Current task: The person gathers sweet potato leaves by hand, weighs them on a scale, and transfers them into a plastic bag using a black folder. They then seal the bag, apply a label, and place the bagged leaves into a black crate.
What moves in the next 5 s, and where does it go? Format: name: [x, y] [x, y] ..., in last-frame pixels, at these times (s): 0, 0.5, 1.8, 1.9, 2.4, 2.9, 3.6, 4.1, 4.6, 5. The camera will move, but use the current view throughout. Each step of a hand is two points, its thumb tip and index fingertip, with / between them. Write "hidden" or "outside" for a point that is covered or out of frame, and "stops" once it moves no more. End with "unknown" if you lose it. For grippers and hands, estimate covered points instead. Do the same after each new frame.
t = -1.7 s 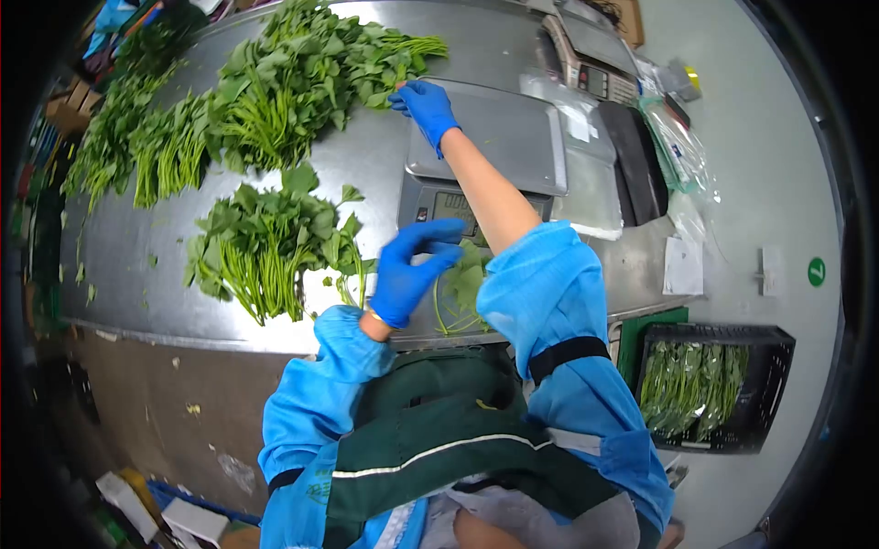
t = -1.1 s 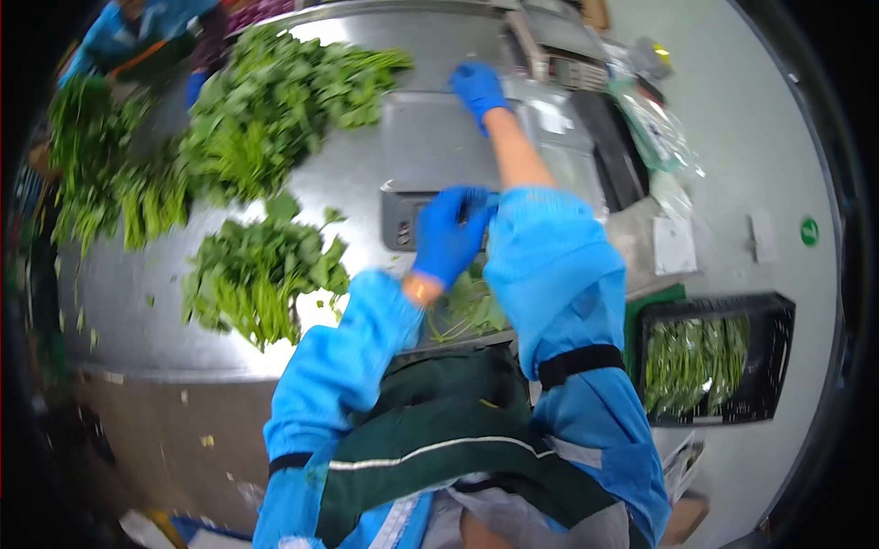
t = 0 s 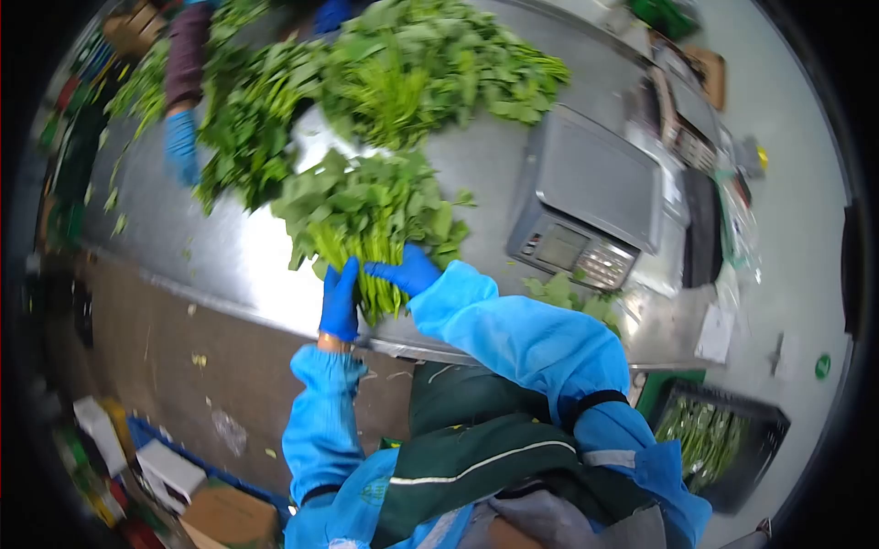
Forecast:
large bunch of sweet potato leaves: [368, 226] [625, 148] [601, 160] [601, 160] [601, 160] [601, 160] [601, 160] [601, 160] [601, 160] [603, 152]
black plastic folder: [702, 228] [702, 228] [713, 292] [725, 297] [759, 295] [759, 295] [759, 295] [697, 287] [701, 278] [701, 278]
small handful of leafy stems: hidden [488, 252] [483, 243] [481, 212] [523, 238] [555, 214] [510, 222] [449, 219] [466, 217] [466, 217]
left hand: [353, 263]/[355, 249] [636, 186]/[626, 169] [455, 269]/[444, 258] [453, 242]/[440, 230] [488, 256]/[492, 249] [535, 240]/[531, 229] [507, 265]/[498, 250] [456, 256]/[448, 247] [556, 249]/[544, 230] [634, 172]/[620, 156]
right hand: [367, 266]/[367, 245] [647, 186]/[638, 172] [696, 299]/[700, 291] [683, 274]/[684, 265] [669, 204]/[666, 207] [601, 266]/[607, 255] [633, 272]/[642, 252] [660, 301]/[674, 287] [654, 236]/[659, 225] [633, 185]/[618, 174]

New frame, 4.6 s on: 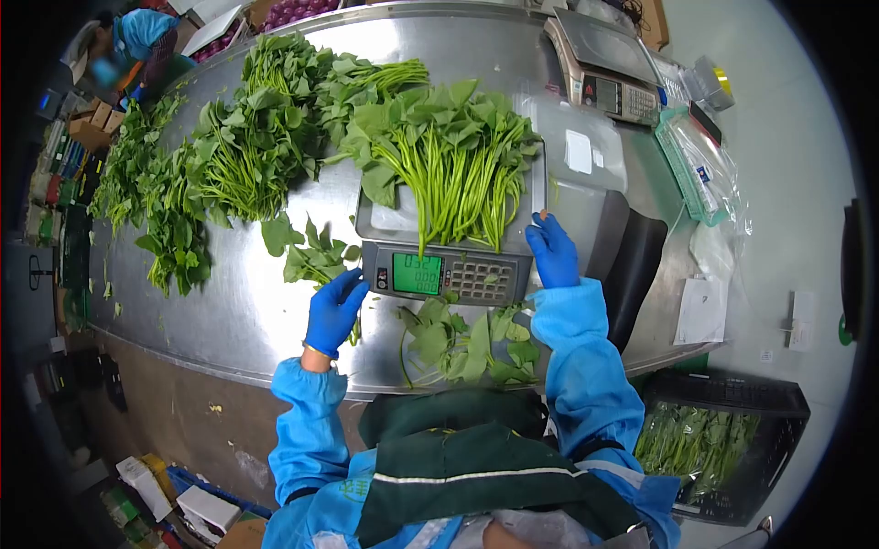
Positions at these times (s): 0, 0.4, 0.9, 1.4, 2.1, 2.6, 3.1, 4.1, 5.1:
large bunch of sweet potato leaves: [444, 158] [444, 151] [615, 213] [625, 277] [619, 282] [633, 275] [602, 273] [583, 272] [616, 278]
black plastic folder: [625, 268] [625, 268] [625, 268] [625, 268] [644, 304] [613, 326] [599, 315] [575, 306] [636, 302]
left hand: [364, 289]/[357, 271] [449, 169]/[439, 155] [588, 252]/[596, 243] [597, 311]/[588, 270] [574, 301]/[572, 280] [604, 279]/[605, 256] [598, 325]/[590, 295] [580, 331]/[571, 318] [583, 300]/[583, 285]
right hand: [528, 232]/[540, 214] [460, 183]/[454, 173] [571, 275]/[596, 243] [578, 332]/[603, 310] [671, 333]/[677, 325] [614, 313]/[610, 301] [609, 313]/[603, 296] [576, 318]/[565, 304] [652, 314]/[641, 312]

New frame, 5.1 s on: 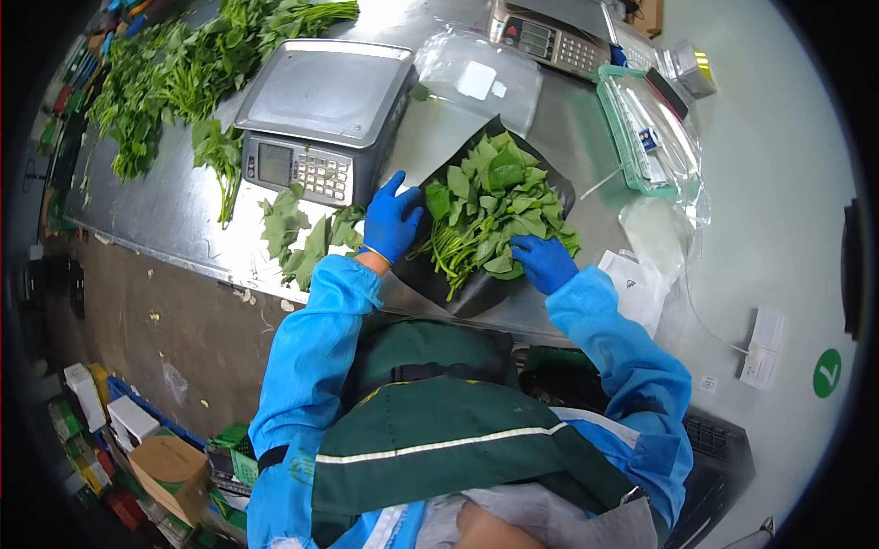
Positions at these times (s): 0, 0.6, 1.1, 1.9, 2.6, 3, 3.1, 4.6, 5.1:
large bunch of sweet potato leaves: [492, 213] [494, 213] [509, 248] [490, 241] [531, 325] [507, 317] [499, 316] [482, 287] [468, 284]
black plastic folder: [481, 222] [496, 220] [506, 213] [470, 228] [517, 310] [499, 299] [494, 297] [472, 288] [458, 279]
clear plastic bag with label: hidden hidden hidden hidden [477, 131] [489, 149] [497, 152] [483, 134] [478, 146]
left hand: [418, 210]/[418, 192] [435, 192]/[447, 189] [488, 257]/[504, 215] [472, 259]/[470, 251] [453, 194]/[458, 174] [500, 204]/[499, 198] [510, 206]/[509, 199] [488, 216]/[490, 207] [449, 203]/[453, 195]
right hand: [529, 263]/[513, 256] [540, 259]/[527, 249] [510, 232]/[512, 207] [511, 246]/[526, 206] [493, 365]/[547, 344] [483, 373]/[536, 342] [477, 371]/[529, 338] [465, 340]/[513, 313] [457, 345]/[501, 315]

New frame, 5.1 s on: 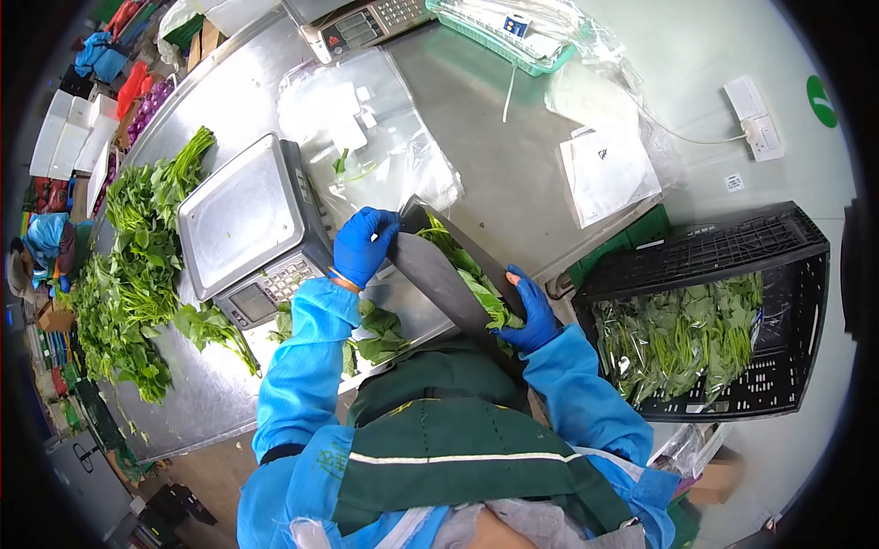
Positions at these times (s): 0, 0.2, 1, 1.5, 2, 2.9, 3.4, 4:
large bunch of sweet potato leaves: [467, 272] [469, 271] [415, 270] [427, 265] [426, 252] [420, 238] [405, 207] [436, 275]
black plastic folder: [453, 279] [453, 277] [419, 245] [431, 242] [434, 236] [430, 231] [416, 208] [477, 243]
clear plastic bag with label: [378, 165] [377, 171] [380, 166] [404, 188] [410, 202] [412, 216] [389, 195] [442, 310]
left hand: [395, 228]/[393, 219] [400, 233]/[398, 223] [382, 262]/[368, 245] [393, 282]/[367, 259] [392, 285]/[387, 274] [409, 292]/[381, 271] [280, 240]/[290, 243] [407, 347]/[369, 223]
right hand: [495, 328]/[510, 278] [493, 324]/[512, 275] [454, 220]/[459, 195] [470, 255]/[473, 254] [483, 278]/[484, 257] [478, 281]/[482, 274] [532, 167]/[525, 161] [526, 225]/[531, 210]

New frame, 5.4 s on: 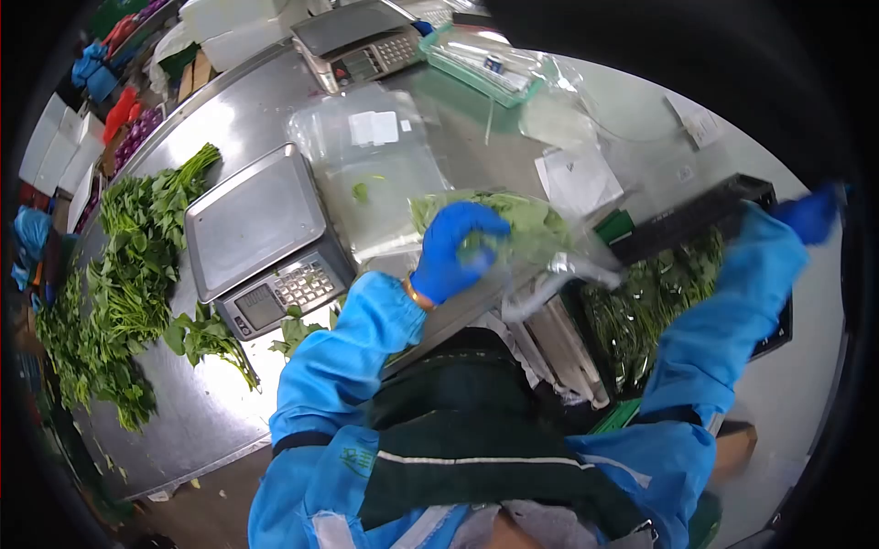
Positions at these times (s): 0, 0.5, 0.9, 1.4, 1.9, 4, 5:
large bunch of sweet potato leaves: [501, 231] [465, 255] [473, 259] [480, 267] [491, 279] [450, 291] [464, 286]
black plastic folder: [687, 62] [455, 130] stops
clear plastic bag with label: [515, 244] [472, 270] [483, 277] [491, 289] [497, 295] [451, 291] [465, 286]
left hand: [495, 246]/[494, 224] [457, 300]/[445, 284] [465, 341]/[453, 326] [473, 370]/[478, 366] [475, 373]/[479, 370] [413, 341]/[416, 355] [491, 355]/[489, 303]
right hand: [821, 186]/[823, 183] [533, 305]/[532, 302] [544, 323]/[540, 316] [558, 325]/[560, 316] [494, 384]/[494, 373] [542, 329]/[538, 320] [545, 301]/[548, 278]

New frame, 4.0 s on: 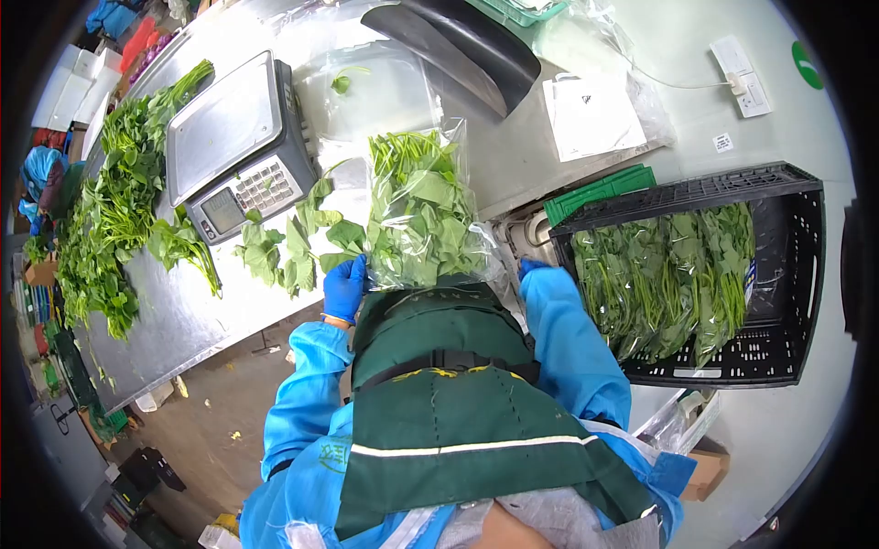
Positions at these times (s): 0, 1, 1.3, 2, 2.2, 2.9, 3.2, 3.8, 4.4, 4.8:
large bunch of sweet potato leaves: [419, 210] [415, 201] [413, 200] [406, 184] [420, 186] [572, 246] [576, 249] [638, 271] [610, 303] [433, 211]
clear plastic bag with label: [420, 210] [416, 201] [413, 200] [406, 186] [420, 189] [570, 248] [576, 249] [637, 272] [611, 305] [438, 212]
left hand: [362, 258]/[366, 275] [439, 288]/[440, 225] [434, 294]/[437, 227] [326, 219]/[321, 185] [339, 189]/[356, 183] [523, 248]/[541, 226] [538, 236]/[550, 228] [596, 293]/[608, 247] [563, 284]/[608, 272] [368, 249]/[395, 221]
right hand: [524, 273]/[522, 263] [518, 237]/[522, 208] [515, 232]/[514, 226] [480, 198]/[480, 179] [515, 99]/[515, 92] [646, 258]/[642, 242] [627, 351]/[619, 329] [681, 320]/[678, 297] [672, 313]/[649, 296] [492, 258]/[489, 240]

